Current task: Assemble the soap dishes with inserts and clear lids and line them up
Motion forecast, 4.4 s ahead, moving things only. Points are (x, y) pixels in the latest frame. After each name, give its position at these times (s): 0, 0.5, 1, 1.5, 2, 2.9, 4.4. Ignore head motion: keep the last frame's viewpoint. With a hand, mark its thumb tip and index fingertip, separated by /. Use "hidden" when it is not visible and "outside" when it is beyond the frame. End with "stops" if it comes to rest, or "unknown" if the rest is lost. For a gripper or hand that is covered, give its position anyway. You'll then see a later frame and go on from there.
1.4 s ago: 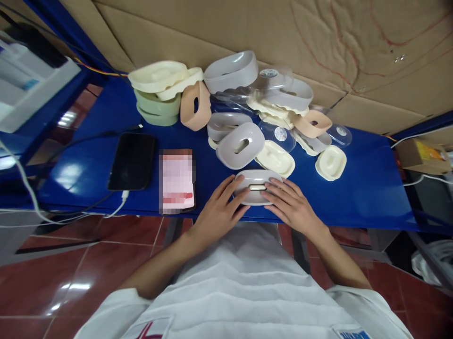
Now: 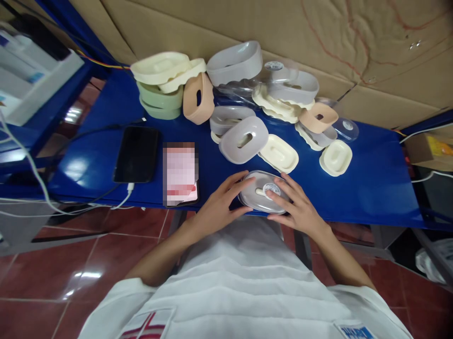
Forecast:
grey slotted soap dish insert: (260, 193) (268, 195) (367, 193) (386, 155) stops
clear lid with sticker: (263, 189) (271, 192) (370, 189) (389, 151) stops
cream soap dish base: (279, 153) (279, 153) (279, 153) (279, 153) (270, 190) hidden hidden
grey slotted soap dish insert: (243, 139) (243, 139) (243, 139) (247, 164) (266, 172) (264, 181) (266, 186)
clear lid with sticker: (280, 72) (280, 72) (280, 72) (280, 72) (280, 72) (283, 77) (268, 181)
left hand: (251, 208)/(257, 178) (253, 212)/(259, 181) (249, 186)/(254, 160) (238, 186)/(247, 178) (250, 190)/(263, 183) (249, 197)/(257, 191) (253, 200)/(255, 173)
right hand: (269, 216)/(267, 194) (273, 216)/(272, 196) (353, 201)/(380, 187) (302, 171)/(302, 155) (283, 198)/(292, 178) (274, 85)/(282, 60) (268, 201)/(277, 177)

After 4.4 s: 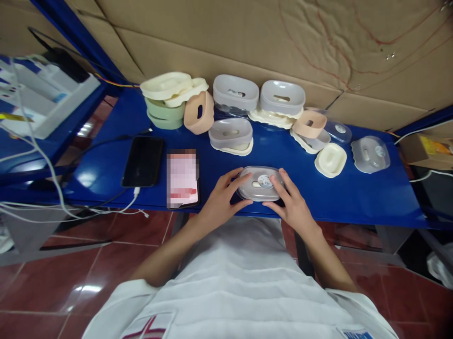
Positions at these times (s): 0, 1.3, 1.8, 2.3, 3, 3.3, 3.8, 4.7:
grey slotted soap dish insert: (259, 186) (375, 185) stops
clear lid with sticker: (260, 181) (378, 181) stops
cream soap dish base: (331, 160) (331, 159) (253, 179) (255, 185) hidden hidden hidden hidden
grey slotted soap dish insert: (231, 133) (231, 133) (231, 133) (246, 143) (255, 182) stops
clear lid with sticker: hidden hidden hidden hidden hidden hidden (327, 114) (315, 128)
left hand: (251, 201)/(251, 175) (251, 201)/(256, 186) (247, 199)/(261, 185) (250, 202)/(258, 185) (249, 200)/(253, 192) (248, 200)/(253, 191) (247, 199)/(253, 190) (248, 199)/(249, 176)
right hand: (266, 202)/(271, 178) (320, 177)/(344, 161) (272, 195)/(273, 196) (255, 161)/(251, 151) (270, 199)/(264, 190) (308, 127)/(310, 117) (326, 119)/(327, 112) (313, 146)/(329, 134)

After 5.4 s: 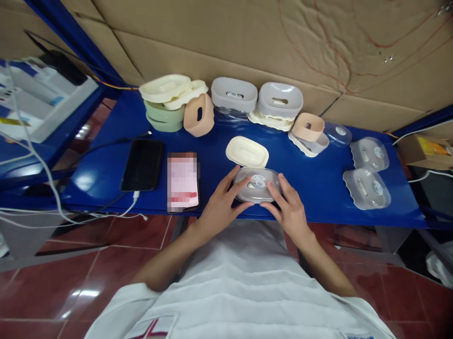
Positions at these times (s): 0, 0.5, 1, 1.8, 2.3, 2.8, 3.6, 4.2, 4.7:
grey slotted soap dish insert: (256, 187) (260, 188) (270, 192) (337, 168) stops
clear lid with sticker: (257, 183) (262, 183) (272, 188) (340, 164) stops
cream soap dish base: (247, 152) (247, 152) (247, 152) (247, 152) (247, 158) (258, 183) (257, 188) (260, 205) hidden
peach slotted soap dish insert: (309, 126) (309, 126) (309, 126) (309, 126) (309, 126) (309, 126) (310, 124) (265, 185) (255, 187)
clear lid with sticker: (338, 134) (338, 134) (338, 134) (338, 134) (305, 151) (272, 169) (278, 145) stops
left hand: (252, 203)/(251, 177) (252, 203)/(253, 180) (254, 205)/(260, 181) (251, 202)/(255, 185) (243, 183)/(251, 170) (244, 196)/(250, 194) (239, 201)/(245, 199) (242, 203)/(258, 192) (243, 203)/(253, 200)
right hand: (265, 203)/(269, 183) (350, 202)/(382, 190) (299, 208)/(318, 180) (328, 174)/(352, 154) unknown

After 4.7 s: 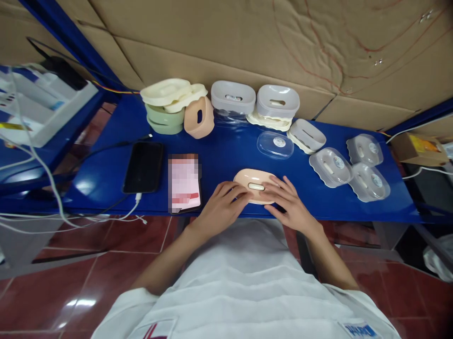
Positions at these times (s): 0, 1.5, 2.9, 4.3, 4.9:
grey slotted soap dish insert: (369, 184) (369, 184) (367, 181) (358, 166) (358, 166)
clear lid with sticker: (372, 180) (372, 180) (371, 177) (361, 162) (361, 162)
peach slotted soap dish insert: (256, 186) (259, 189) (263, 187) (350, 128) (348, 128)
clear lid with sticker: (275, 144) (261, 185) (265, 183) (354, 123) (352, 124)
grey slotted soap dish insert: (308, 134) (308, 134) (308, 134) (308, 134) (260, 167)
left hand: (244, 202)/(254, 199) (251, 205)/(250, 175) (250, 204)/(251, 176) (251, 207)/(255, 191) (249, 202)/(254, 180)
right hand: (269, 205)/(260, 193) (263, 206)/(264, 191) (355, 185)/(366, 178) (315, 142)/(326, 125) (270, 186)/(261, 178)

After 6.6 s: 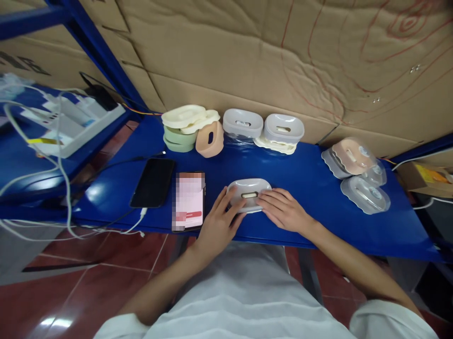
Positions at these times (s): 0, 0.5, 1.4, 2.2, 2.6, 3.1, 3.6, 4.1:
grey slotted soap dish insert: (249, 194) (250, 195) (256, 202) (257, 202) (257, 202) (255, 202) (260, 206) (260, 206)
peach slotted soap dish insert: (210, 138) (210, 138) (225, 161) (234, 168) stops
grey slotted soap dish insert: (243, 123) (243, 123) (243, 123) (214, 111) (206, 114) stops
clear lid with sticker: hidden hidden hidden hidden (229, 132) (243, 135) (261, 201) (261, 202)
left hand: (242, 212)/(247, 200) (244, 214)/(249, 201) (252, 222)/(252, 207) (250, 221)/(252, 208) (249, 221)/(252, 208) (250, 221)/(252, 208) (254, 223)/(246, 190) (252, 223)/(251, 199)
right hand: (264, 210)/(254, 202) (263, 213)/(254, 206) (238, 176)/(231, 169) (220, 117)/(221, 115) (226, 127)/(228, 112) (249, 144)/(248, 133) (276, 220)/(267, 206) (275, 226)/(263, 218)

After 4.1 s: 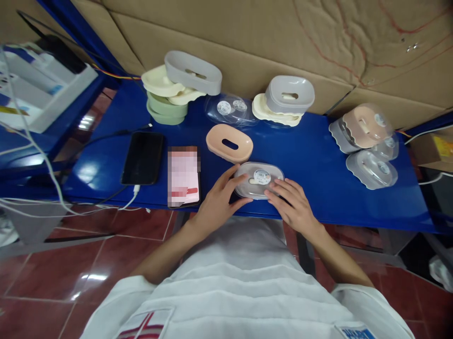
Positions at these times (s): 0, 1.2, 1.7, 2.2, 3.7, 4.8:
grey slotted soap dish insert: (258, 183) (288, 166) (325, 145) stops
peach slotted soap dish insert: (229, 144) (229, 144) (247, 171) (246, 173) (253, 188) (237, 161)
clear lid with sticker: (260, 178) (290, 161) (328, 140) stops
grey slotted soap dish insert: (290, 94) (290, 94) (290, 94) (290, 94) (272, 168) (303, 171)
cream soap dish base: (286, 118) (286, 118) (286, 118) (286, 118) (286, 118) (283, 172)
left hand: (250, 199)/(249, 175) (250, 198)/(249, 172) (238, 188)/(244, 170) (242, 191)/(244, 180) (248, 197)/(252, 179) (230, 184)/(239, 174)
right hand: (274, 202)/(261, 195) (292, 186)/(290, 165) (253, 178)/(245, 162) (245, 134)/(241, 118) (280, 187)/(272, 175) (294, 201)/(287, 192)

